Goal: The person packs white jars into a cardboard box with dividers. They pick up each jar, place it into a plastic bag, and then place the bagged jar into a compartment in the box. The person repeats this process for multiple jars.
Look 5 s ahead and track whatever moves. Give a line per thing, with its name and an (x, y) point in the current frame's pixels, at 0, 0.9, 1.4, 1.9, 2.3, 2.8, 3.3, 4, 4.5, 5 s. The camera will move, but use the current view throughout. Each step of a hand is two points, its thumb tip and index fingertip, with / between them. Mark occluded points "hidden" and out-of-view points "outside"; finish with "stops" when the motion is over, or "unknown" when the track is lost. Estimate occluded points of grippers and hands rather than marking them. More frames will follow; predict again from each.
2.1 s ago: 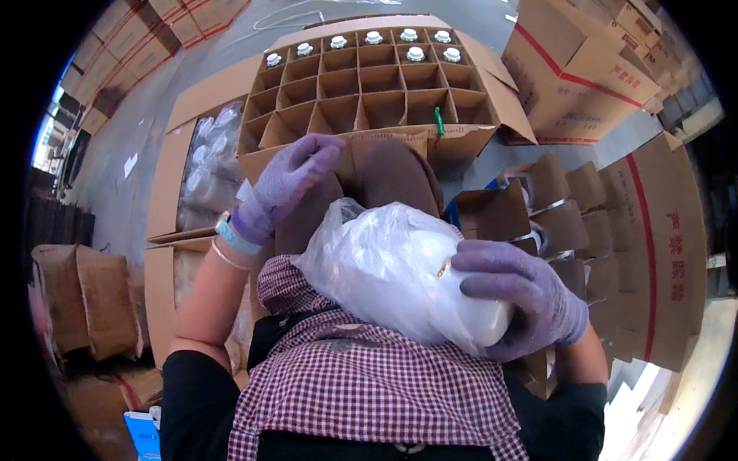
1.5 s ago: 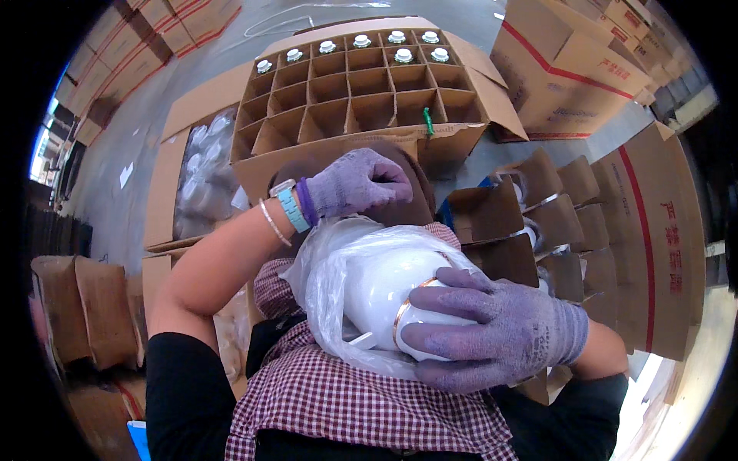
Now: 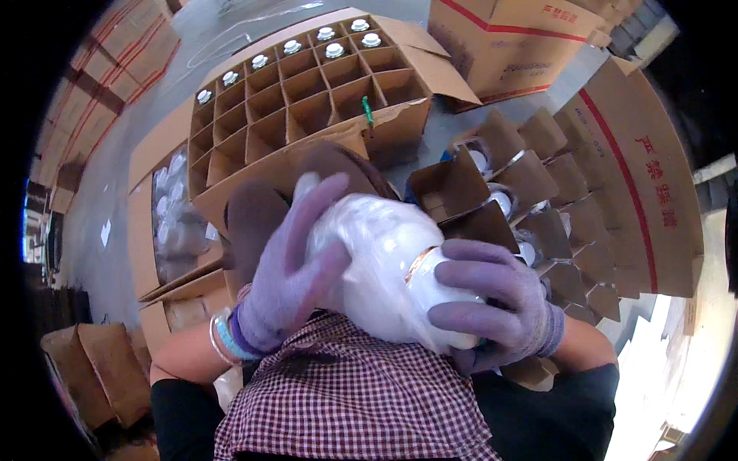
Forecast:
white thermos jug with gold ring: (398, 271) (451, 198) hidden hidden hidden hidden (443, 195) stops
clear plastic bag: (363, 265) (443, 201) hidden hidden hidden hidden (430, 197) stops
white thermos jug with gold ring: hidden hidden hidden (226, 209) (230, 219) (223, 221) (209, 237) (252, 213) (457, 91) (458, 94)
white round base with black center: hidden hidden hidden hidden hidden hidden (148, 279) (177, 219) (273, 134) (277, 127)
left hand: (351, 247)/(350, 183) (452, 161)/(451, 160) (359, 139)/(365, 119) (211, 243)/(211, 238) (215, 223)/(222, 233) (226, 232)/(226, 239) (203, 300)/(182, 289) (219, 235)/(205, 209) (289, 152)/(269, 134) (355, 56)/(335, 47)
right hand: (450, 343)/(436, 315) (448, 202)/(451, 170) (473, 216)/(473, 201) (468, 208)/(470, 196) (443, 202)/(445, 193) (462, 207)/(463, 200) (244, 165)/(249, 165) (331, 233)/(310, 182) (494, 138)/(524, 115) (497, 110)/(521, 105)

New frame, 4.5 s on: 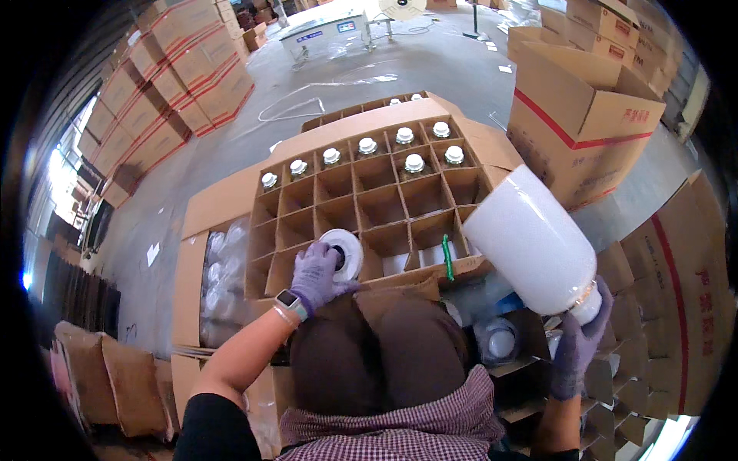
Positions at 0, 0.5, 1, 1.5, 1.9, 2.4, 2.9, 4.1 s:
white thermos jug with gold ring: (534, 243) (532, 241) (505, 274) (377, 380) (322, 375) (285, 433) outside (336, 385)
white round base with black center: (339, 255) (344, 248) (344, 248) (344, 248) (344, 248) (344, 248) (344, 248) (299, 268)
silver glass liner with white cap: (414, 164) (415, 157) (347, 255) (318, 414) (319, 416) (321, 421) outside (338, 367)
left hand: (354, 279)/(335, 255) (429, 168)/(408, 152) (344, 279)/(277, 157) (304, 427)/(295, 396) (313, 411)/(265, 353) (288, 423)/(288, 365) (276, 416)/(290, 374) (253, 308)/(269, 272)
right hand: (563, 318)/(595, 281) (573, 287)/(592, 262) (584, 275)/(564, 249) (418, 334)/(412, 318) (400, 366)/(395, 326) outside/(309, 459) outside (304, 246)/(301, 239)

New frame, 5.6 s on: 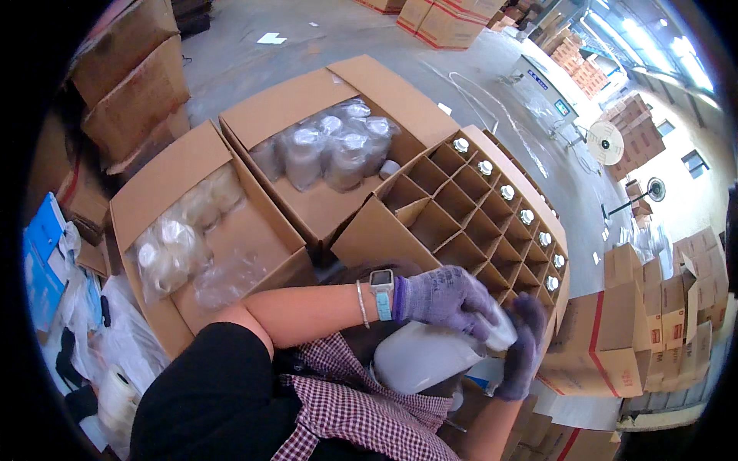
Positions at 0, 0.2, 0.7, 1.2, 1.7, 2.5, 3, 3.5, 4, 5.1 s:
white thermos jug with gold ring: (424, 356) (425, 352) (412, 315) (425, 362) (431, 383) (411, 382) (405, 393) (424, 386) (413, 360) (436, 385)
white round base with black center: (494, 326) (476, 338) (441, 320) (430, 338) (453, 369) (461, 370) (452, 391) (450, 381) (419, 350) (462, 369)
green hand tool: (503, 319) (503, 319) (503, 319) (503, 319) (503, 319) (503, 319) (503, 319) (508, 315) (543, 311) (524, 343)
left hand: (477, 341)/(491, 325) (465, 337)/(473, 330) (451, 369)/(465, 338) (437, 314)/(452, 300) (406, 390)/(425, 335) (402, 429)/(426, 364) (391, 400)/(428, 354) (395, 406)/(410, 349) (386, 351)/(409, 319) (412, 417)/(430, 359)
right hand: (510, 318)/(513, 300) (487, 352)/(477, 332) (467, 306)/(449, 289) (452, 414)/(447, 381) (449, 380)/(458, 334) (458, 353)/(459, 323) (428, 422)/(452, 351) (495, 308)/(498, 306) (526, 317)/(529, 307) (517, 347)/(524, 348)

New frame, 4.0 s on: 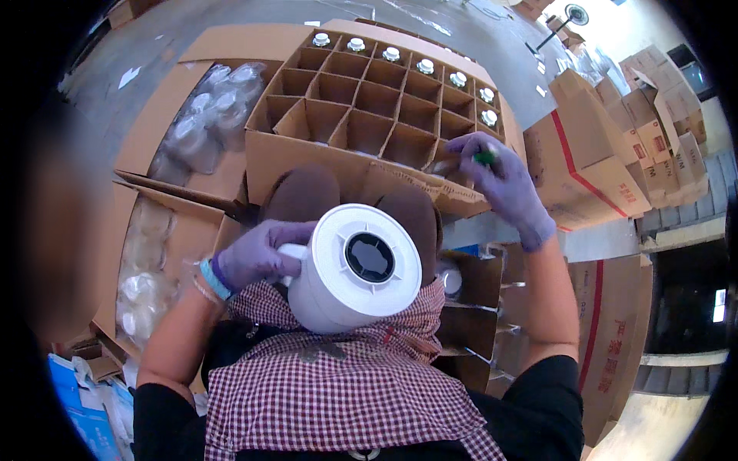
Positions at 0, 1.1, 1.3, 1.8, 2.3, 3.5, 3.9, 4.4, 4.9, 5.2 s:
white thermos jug with gold ring: (348, 274) (391, 290) (391, 305) (383, 250) (379, 221) (396, 260) (391, 255) (376, 243) (431, 247) (390, 304)
white round base with black center: (368, 259) (427, 259) (442, 282) (440, 250) (429, 225) (444, 261) (430, 262) (410, 234) (443, 262) (465, 280)
green hand tool: (482, 158) (494, 205) (486, 201) (464, 190) stops
clear plastic bag: (228, 119) (228, 119) (228, 119) (221, 125) (234, 174) (223, 170) stops
white cup lid: (188, 101) (188, 101) (188, 101) (188, 101) (188, 101) hidden hidden (250, 123) (251, 274) (299, 340)
left hand: (305, 278)/(329, 232) (384, 338)/(373, 264) (306, 276)/(329, 241) (216, 122)/(200, 117) (244, 173)/(250, 157) (268, 132)/(262, 125) (259, 160)/(257, 152) (255, 170)/(257, 163) (253, 313)/(264, 258) (300, 317)/(287, 279)
right hand: (458, 170)/(458, 158) (487, 211)/(496, 210) (457, 218)/(467, 191) (390, 232)/(371, 202) (381, 197)/(369, 181) (410, 282)/(407, 210) (403, 273)/(403, 204) (395, 261)/(397, 190) (503, 263)/(483, 235) (466, 323)/(449, 261)

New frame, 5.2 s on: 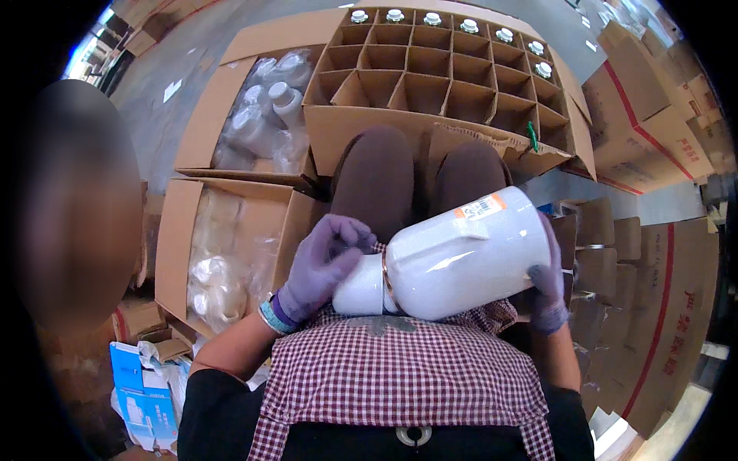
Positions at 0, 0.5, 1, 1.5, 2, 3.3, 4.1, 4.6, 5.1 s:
white thermos jug with gold ring: (461, 256) (467, 251) (463, 186) (433, 234) (410, 207) (412, 200) (412, 200) (480, 171) (503, 198)
white round base with black center: (536, 228) (555, 238) (555, 177) (434, 167) (410, 159) (422, 135) hidden hidden hidden
clear plastic bag: (289, 150) (289, 150) (289, 150) (289, 150) (268, 159) (395, 65) (405, 158) (450, 119) (482, 152)
white cup lid: (359, 285) (363, 279) (356, 228) (421, 311) hidden (414, 274) (414, 274) (501, 249) (527, 262)
left hand: (368, 274)/(354, 236) (373, 268)/(369, 227) (336, 209)/(347, 170) (371, 278)/(382, 253) (283, 172)/(278, 165) (378, 90)/(379, 61) (387, 222)/(361, 204) (457, 190)/(454, 184) (497, 237)/(513, 228)
right hand: (539, 273)/(519, 210) (545, 269)/(531, 209) (543, 244)/(549, 199) (471, 179)/(477, 172) (427, 189)/(430, 162) (442, 69)/(480, 1) (452, 266)/(466, 231) (476, 271)/(506, 244) (520, 279)/(549, 249)

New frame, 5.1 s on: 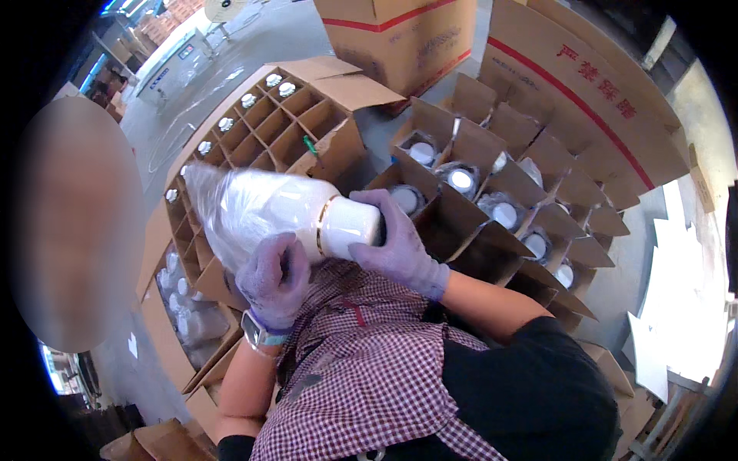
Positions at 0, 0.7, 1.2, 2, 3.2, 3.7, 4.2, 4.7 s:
white thermos jug with gold ring: (286, 217) (464, 230) (454, 238) hidden hidden hidden hidden hidden
clear plastic bag: (242, 213) (452, 227) (450, 237) hidden hidden hidden hidden hidden
white thermos jug with gold ring: hidden hidden hidden (203, 290) hidden (309, 354) (252, 360) (188, 362)
white cup lid: hidden hidden hidden (193, 290) (248, 355) (208, 275) (236, 160) (219, 188)
left hand: (295, 249)/(289, 235) (270, 275)/(273, 250) (214, 310)/(209, 299) (200, 287)/(184, 292) (239, 369)/(246, 348) (324, 366)/(311, 360) (327, 346)/(329, 345) (211, 387)/(189, 386)
right hand: (358, 246)/(363, 197) (520, 239)/(498, 233) (485, 218)/(488, 216) (329, 232)/(315, 199) (236, 358)/(206, 343) (208, 274)/(204, 254) (237, 168)/(239, 138) (220, 232)/(219, 219)

